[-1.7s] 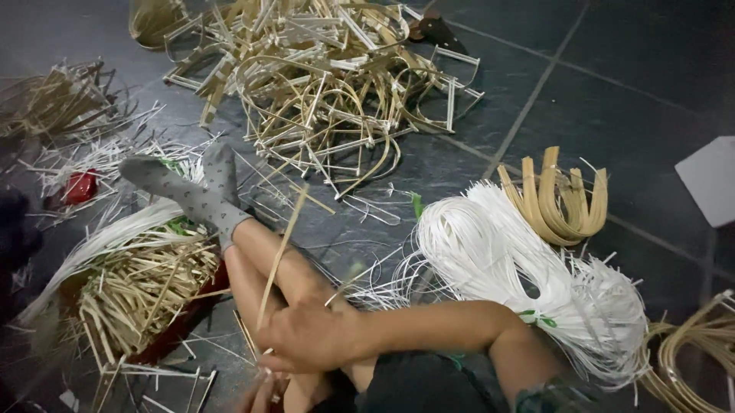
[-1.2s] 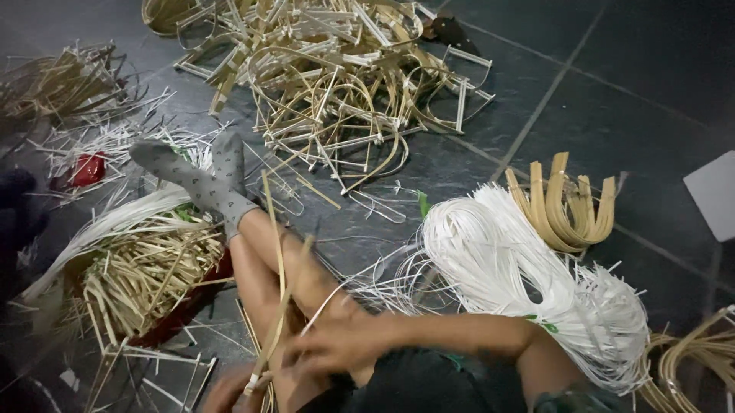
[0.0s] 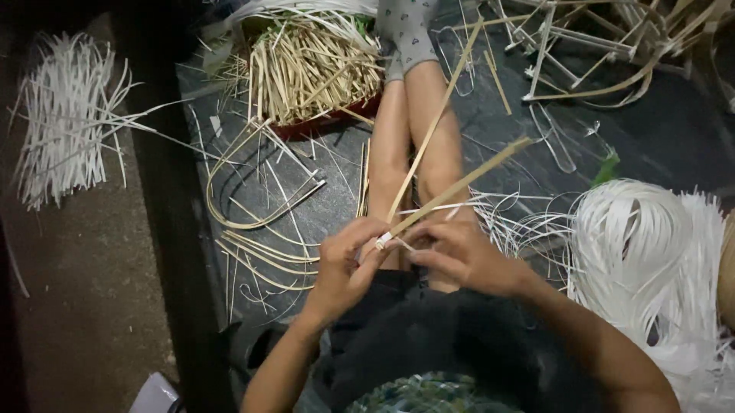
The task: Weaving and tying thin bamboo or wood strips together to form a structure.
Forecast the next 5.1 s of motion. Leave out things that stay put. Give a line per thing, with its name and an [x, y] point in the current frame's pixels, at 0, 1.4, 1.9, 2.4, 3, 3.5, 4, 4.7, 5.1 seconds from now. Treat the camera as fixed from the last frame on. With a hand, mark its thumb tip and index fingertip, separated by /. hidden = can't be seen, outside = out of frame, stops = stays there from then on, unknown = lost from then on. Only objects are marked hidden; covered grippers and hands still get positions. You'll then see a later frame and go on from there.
bent bamboo strip frame: [396, 227] [378, 200] [370, 210] [386, 206] [390, 204] [362, 217] [384, 236] [363, 208] [361, 209]
long white binding strip: [402, 242] [403, 240] [467, 173] [436, 207] [417, 253] [392, 220] [407, 237] [453, 230] [464, 197]
left hand: [385, 245]/[390, 231] [400, 253]/[394, 231] [374, 240]/[372, 224] [383, 232]/[384, 213] [380, 226]/[383, 212] [370, 237]/[369, 229] [377, 265]/[386, 249] [388, 258]/[391, 250] [385, 256]/[387, 248]
right hand: [419, 255]/[410, 238] [407, 225]/[414, 217] [535, 133]/[537, 132] [462, 213]/[447, 182] [448, 290]/[442, 271] [436, 259]/[426, 261] [434, 240]/[429, 247] [519, 206]/[502, 224] [526, 183]/[518, 185]

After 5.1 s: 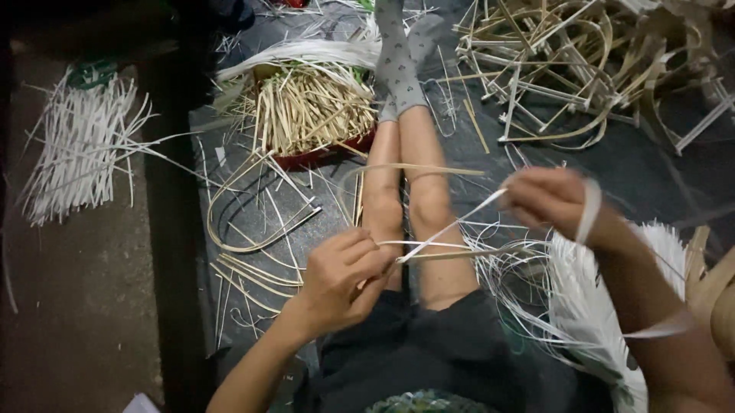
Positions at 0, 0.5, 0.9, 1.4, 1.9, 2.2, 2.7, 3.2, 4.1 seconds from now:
bent bamboo strip frame: [367, 224] [357, 222] [394, 255] [386, 203] [375, 226] [363, 224] [380, 223] [375, 225] [346, 192]
long white binding strip: [457, 224] [447, 279] [411, 273] [425, 275] [419, 242] [464, 250] [423, 297] [408, 320] [440, 217]
left hand: [388, 267]/[390, 258] [389, 270]/[397, 252] [391, 290]/[398, 276] [385, 219]/[385, 212] [386, 264]/[388, 252] [390, 269]/[401, 252] [388, 251]/[395, 234] [369, 267]/[377, 252] [355, 212]/[360, 200]
right hand: [511, 211]/[505, 214] [508, 299]/[498, 289] [440, 246]/[431, 251] [491, 358]/[479, 335] [448, 253]/[443, 247] [483, 249]/[473, 263] [446, 344]/[455, 364] [428, 353]/[429, 371] [503, 245]/[496, 234]

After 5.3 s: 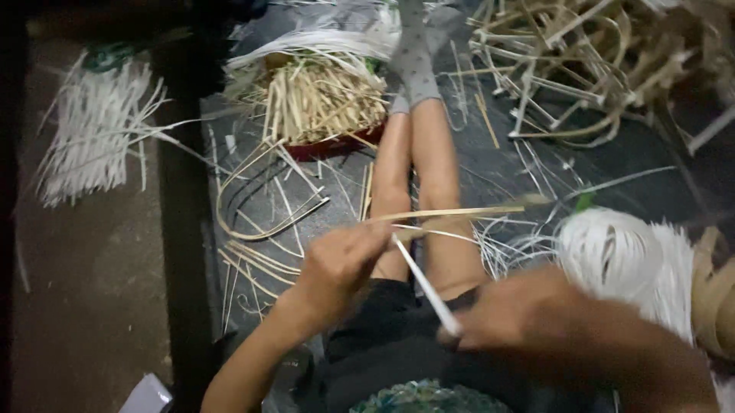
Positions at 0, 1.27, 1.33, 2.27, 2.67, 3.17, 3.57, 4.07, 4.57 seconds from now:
bent bamboo strip frame: [377, 223] [376, 228] [362, 222] [321, 200] [362, 201] [336, 218] [346, 220] stops
long white binding strip: [427, 287] [419, 235] [412, 238] [429, 229] [435, 226] [387, 251] [382, 273] [392, 283] [391, 281]
left hand: [377, 260]/[388, 234] [388, 272]/[393, 254] [374, 254]/[378, 238] [319, 195]/[321, 182] [361, 220]/[364, 205] [367, 248]/[370, 230] [353, 250]/[361, 223] [358, 254]/[367, 226] [367, 260]/[376, 232]
right hand: [463, 326]/[456, 321] [441, 208]/[432, 216] [437, 251]/[427, 251] unknown

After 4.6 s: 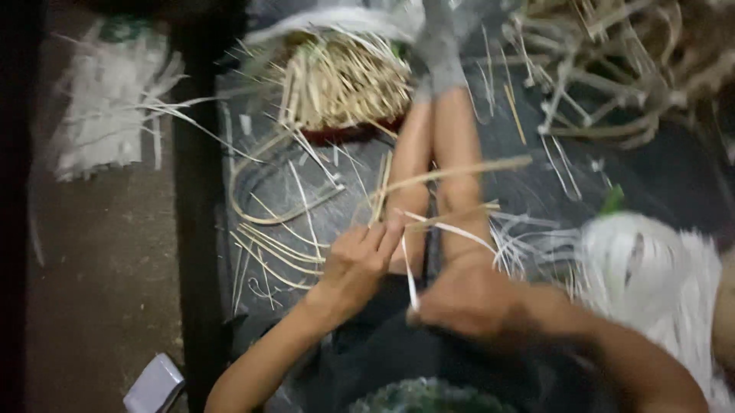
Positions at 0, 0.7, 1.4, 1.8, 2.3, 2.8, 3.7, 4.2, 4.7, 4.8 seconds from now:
bent bamboo strip frame: [367, 204] [374, 214] [381, 211] [380, 213] [373, 210] [349, 210] [372, 208] [367, 212] [371, 217] [372, 210]
long white binding strip: [410, 275] [425, 213] [417, 275] [423, 265] [407, 283] [461, 230] [420, 235] [408, 250] [407, 266] [405, 261]
left hand: [387, 251]/[398, 223] [399, 251]/[403, 237] [396, 248]/[404, 220] [394, 249]/[405, 221] [391, 258]/[401, 236] [344, 192]/[344, 181] [381, 240]/[393, 216] [378, 246]/[390, 224] stops
right hand: [432, 305]/[424, 306] [439, 227]/[432, 226] [442, 304]/[432, 305] [437, 304]/[429, 294] [474, 222]/[460, 236] [587, 272]/[585, 271] [421, 231]/[413, 232] [420, 246]/[417, 248] [420, 276]/[420, 286] [424, 283]/[421, 287]

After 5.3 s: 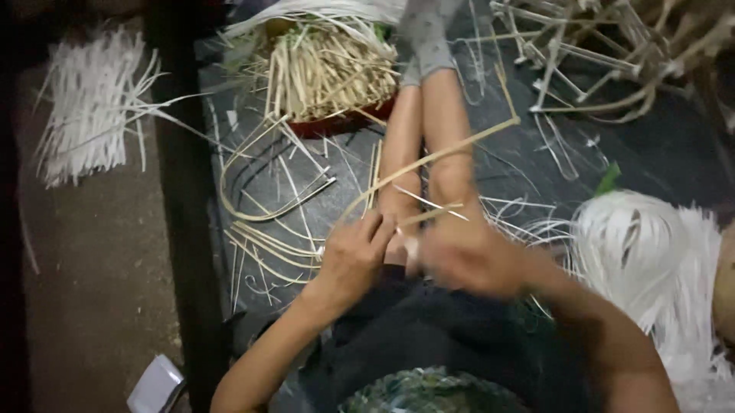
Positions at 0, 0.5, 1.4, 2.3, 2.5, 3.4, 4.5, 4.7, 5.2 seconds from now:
long white binding strip: [409, 247] [417, 217] [429, 232] [417, 229] [418, 258] [410, 237] [417, 237] [412, 234] [413, 263]
left hand: [382, 245]/[390, 223] [391, 249]/[395, 235] [396, 252]/[404, 233] [400, 259]/[404, 243] [391, 251]/[398, 231] [393, 250]/[395, 237] [389, 243]/[393, 230] [391, 246]/[399, 228] [388, 251]/[395, 235]
right hand: [426, 256]/[413, 251] [432, 219]/[423, 223] [446, 237]/[436, 242] [432, 210]/[428, 205] [425, 267]/[422, 275] [427, 241]/[422, 248] [425, 259]/[417, 242] [418, 256]/[406, 248] [421, 262]/[415, 271]

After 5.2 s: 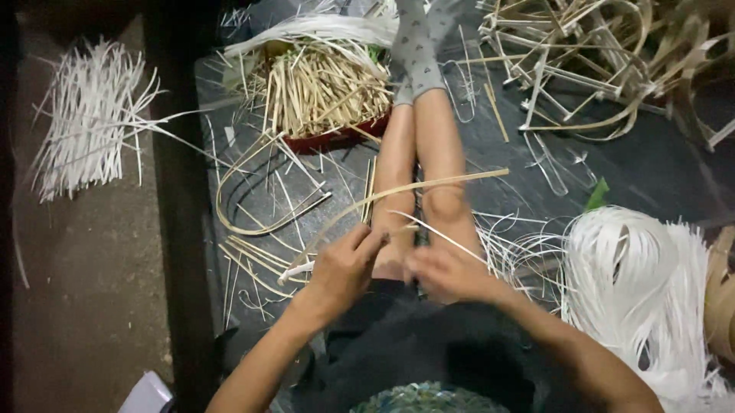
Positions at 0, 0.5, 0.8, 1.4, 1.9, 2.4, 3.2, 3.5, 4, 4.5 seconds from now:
bent bamboo strip frame: [342, 215] [328, 214] [354, 210] [328, 219] [328, 216] [328, 218] [332, 213] [327, 206] [321, 223] [364, 231]
long white binding strip: [404, 262] [420, 230] [400, 243] [404, 250] [406, 238] [403, 266] [409, 227] [407, 265] [419, 282] [439, 278]
left hand: [378, 251]/[385, 234] [379, 257]/[382, 243] [363, 226]/[377, 191] [373, 245]/[377, 227] [372, 251]/[376, 236] [374, 251]/[379, 234] [398, 259]/[393, 251] [393, 261]/[394, 246] [374, 257]/[380, 243] [401, 257]/[412, 254]
right hand: [412, 260]/[407, 270] [438, 228]/[428, 239] [425, 274]/[417, 275] [412, 244]/[405, 253] [405, 242]/[409, 253] [411, 265]/[411, 282] [415, 231]/[412, 244] [422, 281]/[417, 294] [459, 320]/[474, 334] [467, 276]/[458, 253]

